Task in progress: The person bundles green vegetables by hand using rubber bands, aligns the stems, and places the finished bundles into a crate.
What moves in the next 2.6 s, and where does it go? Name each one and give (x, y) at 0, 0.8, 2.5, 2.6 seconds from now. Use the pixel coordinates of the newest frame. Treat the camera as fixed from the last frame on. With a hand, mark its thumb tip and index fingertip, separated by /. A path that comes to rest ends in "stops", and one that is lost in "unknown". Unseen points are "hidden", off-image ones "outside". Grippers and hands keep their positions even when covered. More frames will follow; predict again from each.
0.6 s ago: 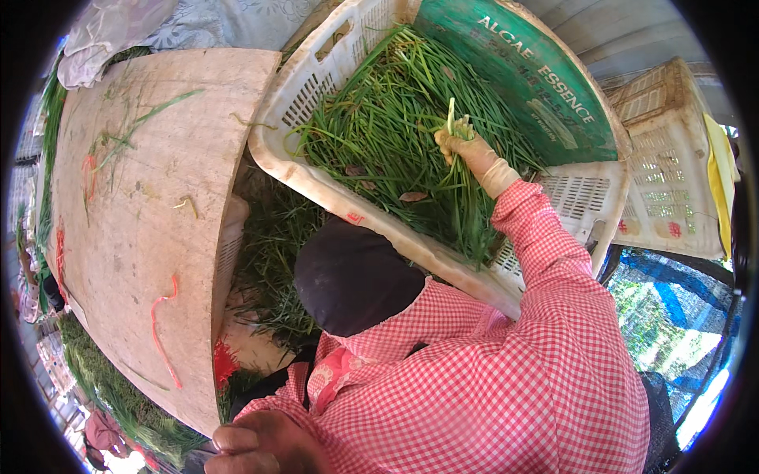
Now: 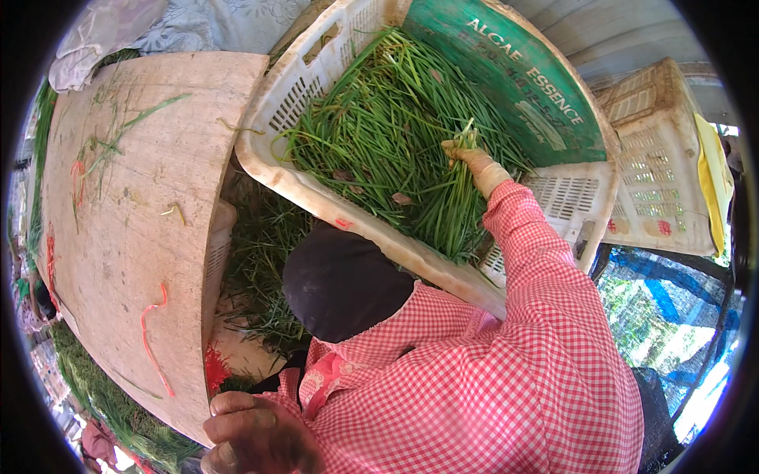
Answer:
bunch of green chives: (460, 190) (426, 166) (288, 277) (282, 279)
left hand: outside/(257, 470) (337, 299)/(407, 281) (280, 374)/(310, 310) (276, 372)/(306, 303)
right hand: (447, 152)/(444, 143) (415, 174)/(408, 160) (507, 112)/(500, 119) (514, 117)/(510, 125)

